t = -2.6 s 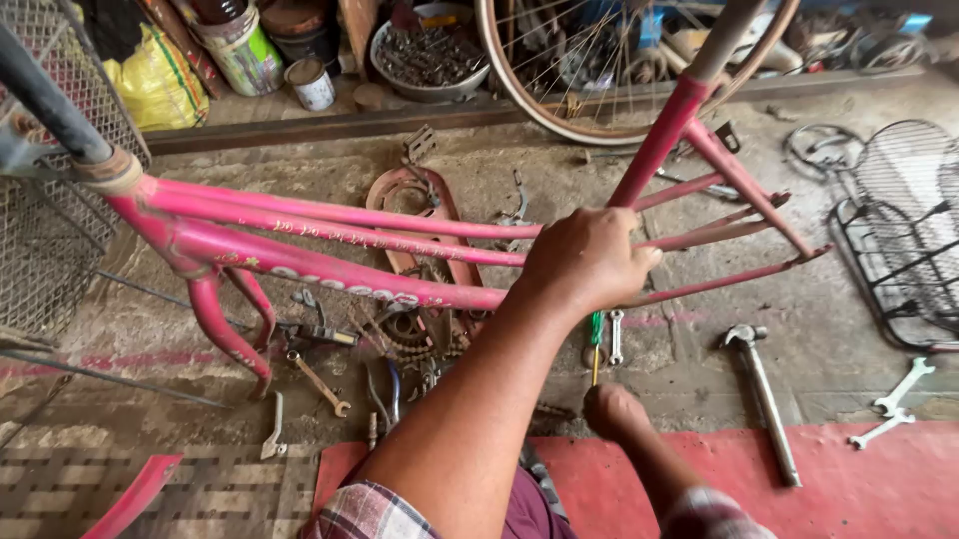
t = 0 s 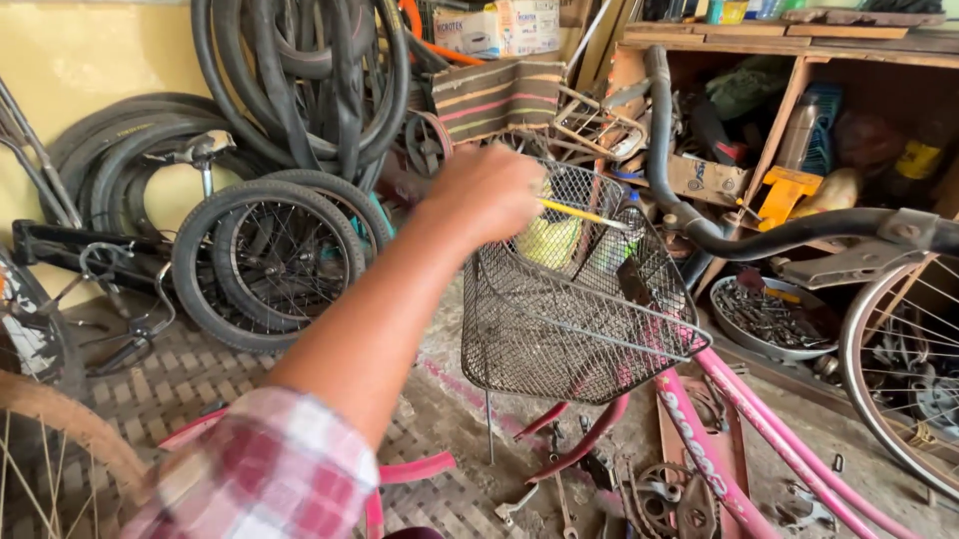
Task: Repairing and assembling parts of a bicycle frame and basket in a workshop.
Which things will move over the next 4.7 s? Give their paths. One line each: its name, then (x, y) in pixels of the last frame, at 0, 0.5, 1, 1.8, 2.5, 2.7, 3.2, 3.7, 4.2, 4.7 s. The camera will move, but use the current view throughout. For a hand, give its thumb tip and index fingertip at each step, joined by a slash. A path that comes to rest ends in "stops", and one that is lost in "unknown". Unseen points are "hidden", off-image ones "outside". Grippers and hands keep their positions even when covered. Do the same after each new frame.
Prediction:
yellow-shaft screwdriver with green handle: (566, 211) (577, 261) (604, 262) (602, 279) stops
pink bicycle frame with handlebar: (719, 419) hidden hidden (759, 449) stops
left hand: (534, 201)/(528, 197) (536, 264)/(537, 266) (551, 272)/(555, 273) (554, 279)/(560, 278) (528, 329)/(535, 324) (527, 334)/(534, 329) (560, 281)/(566, 277) (568, 279)/(572, 275) stops

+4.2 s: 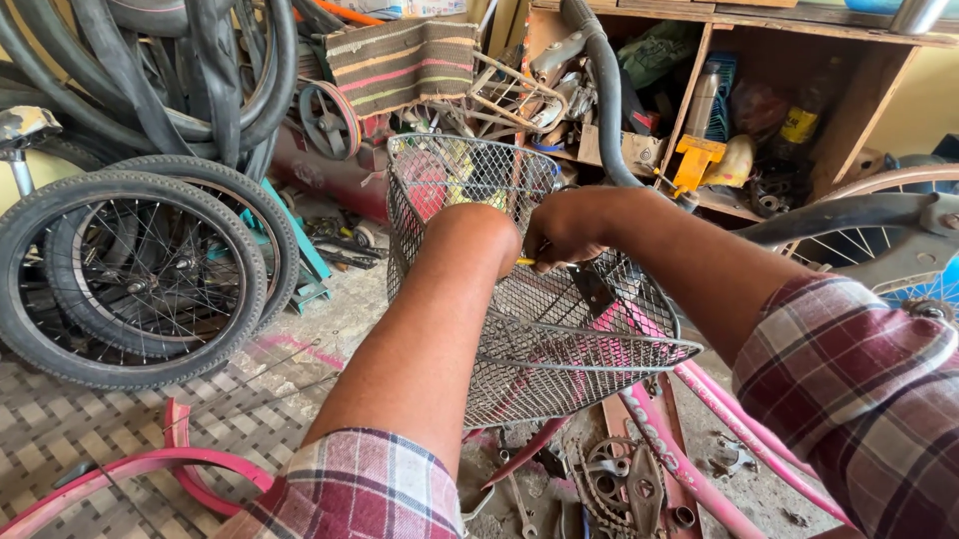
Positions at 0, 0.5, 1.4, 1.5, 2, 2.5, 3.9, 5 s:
yellow-shaft screwdriver with green handle: (524, 262) (525, 261) (534, 264) (539, 265) (503, 260) (484, 253) (476, 258) (477, 260)
left hand: (482, 270)/(489, 262) (483, 275)/(488, 266) (489, 282)/(483, 276) (484, 280)/(477, 273) (481, 270)/(459, 262) (466, 262)/(442, 256) (464, 266)/(442, 259) (466, 274)/(443, 267)
right hand: (539, 275)/(548, 267) (537, 275)/(546, 268) (554, 265)/(548, 256) (560, 238)/(535, 221) (709, 382)/(686, 360) (681, 300)/(675, 293) (677, 277)/(688, 272) (652, 282)/(644, 286)

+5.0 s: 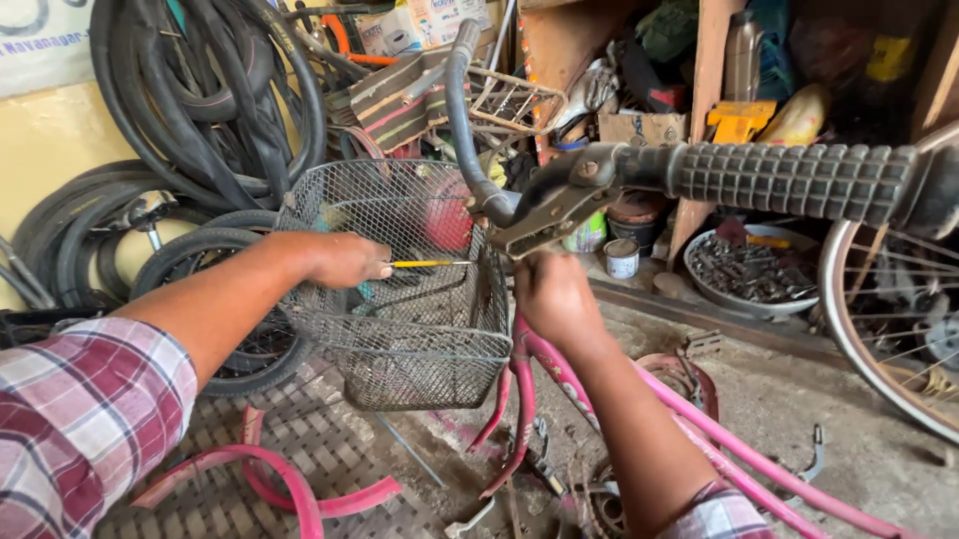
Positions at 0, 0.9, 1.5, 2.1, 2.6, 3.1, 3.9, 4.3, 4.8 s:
yellow-shaft screwdriver with green handle: (408, 264) (418, 266) (415, 272) (423, 273) (419, 262) (434, 275) (429, 262) stops
left hand: (391, 275)/(383, 273) (395, 281)/(390, 272) (394, 285)/(388, 276) (400, 292)/(395, 281) (398, 279)/(394, 261) (422, 283)/(394, 289) (415, 271)/(392, 273) stops
right hand: (524, 263)/(526, 268) (514, 319)/(514, 281) (519, 241)/(521, 245) (501, 335)/(511, 290) (518, 314)/(510, 294) (518, 334)/(526, 321) (519, 272)/(523, 273) (524, 301)/(524, 281) (515, 238)/(525, 231)

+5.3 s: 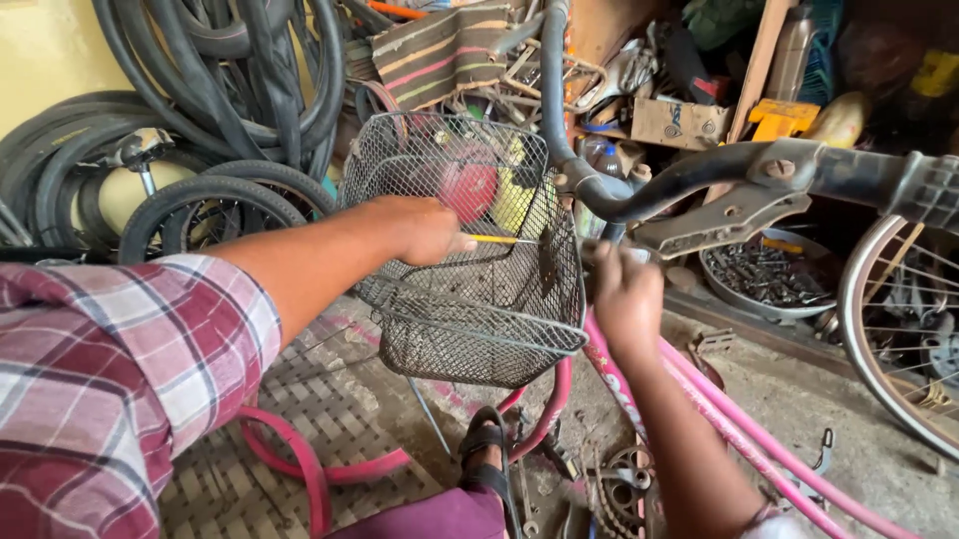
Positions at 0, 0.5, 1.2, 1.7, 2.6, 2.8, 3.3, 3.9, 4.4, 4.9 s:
left hand: (476, 247)/(438, 244) (477, 249)/(439, 244) (473, 248)/(436, 243) (469, 236)/(451, 234) (471, 237)/(456, 231) (469, 238)/(456, 231) (470, 239)/(455, 233) (464, 235)/(440, 232) (466, 234)/(454, 233) (466, 236)/(452, 235)
right hand: (593, 256)/(580, 254) (603, 245)/(598, 245) (576, 302)/(578, 266) (588, 261)/(581, 248) (586, 262)/(583, 252) (587, 262)/(583, 251) (588, 264)/(582, 253) (615, 250)/(614, 247) (586, 235)/(592, 233) (591, 234)/(595, 230)

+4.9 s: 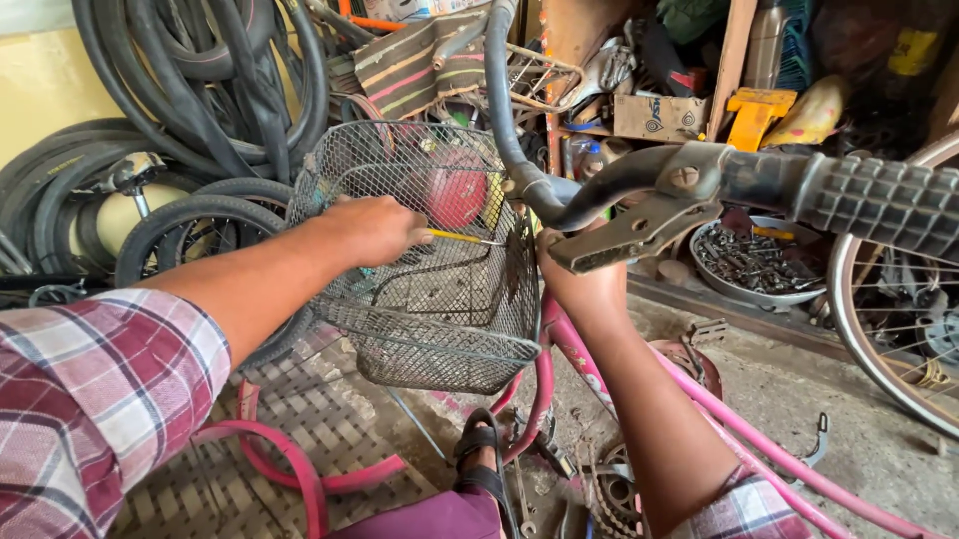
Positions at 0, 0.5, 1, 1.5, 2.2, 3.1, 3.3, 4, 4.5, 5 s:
yellow-shaft screwdriver with green handle: (447, 235) (443, 239) (439, 233) (437, 224) (438, 225) (440, 223) (436, 225) (441, 223) (446, 232) (463, 218)
left hand: (432, 239)/(421, 238) (425, 242)/(416, 243) (419, 237)/(414, 237) (419, 227)/(409, 230) (419, 227)/(411, 228) (421, 229)/(412, 229) (419, 230)/(410, 233) (421, 230)/(410, 230) (430, 238)/(407, 233) (477, 231)/(495, 222)
right hand: (549, 228)/(555, 224) (570, 284)/(566, 273) (534, 227)/(548, 223) (542, 269)/(540, 265) (545, 224)/(543, 222) (547, 251)/(539, 244) (552, 281)/(548, 276) (538, 276)/(536, 268) (562, 216)/(564, 218) (636, 225)/(642, 216)

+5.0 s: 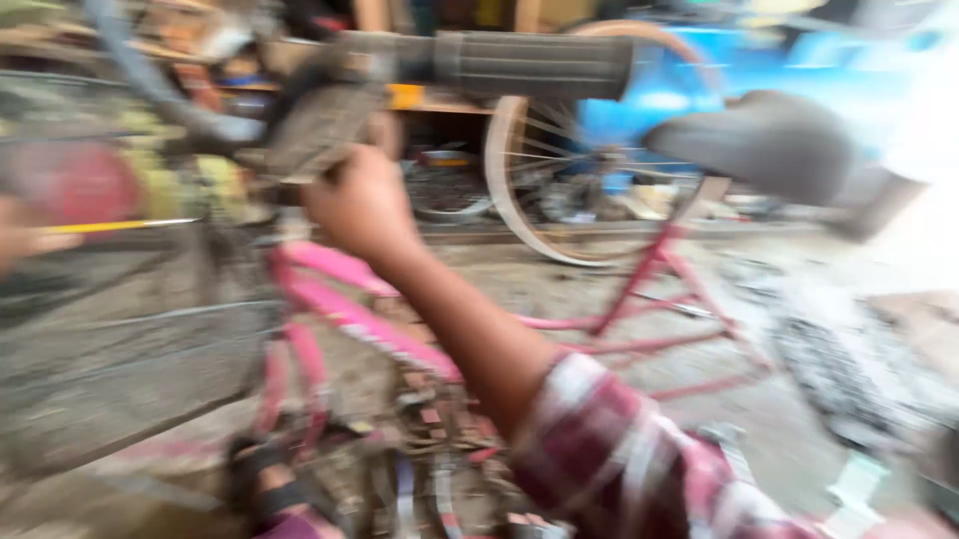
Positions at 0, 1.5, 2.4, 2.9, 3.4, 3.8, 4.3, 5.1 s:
yellow-shaft screwdriver with green handle: (90, 228) (201, 224) (170, 224) (174, 224) (173, 223) (178, 224) (172, 226) (164, 223)
left hand: (123, 238)/(148, 221) (76, 234)/(67, 218) (146, 236)/(113, 226) (148, 238)/(116, 228) (144, 234)/(110, 230) (145, 238)/(110, 229) stops
right hand: (304, 178)/(308, 169) (311, 182)/(315, 180) (301, 186)/(301, 180) (303, 188)/(305, 188) (320, 238)/(320, 223) (309, 215)/(313, 214) (305, 288)/(298, 263) (288, 181)/(300, 182)

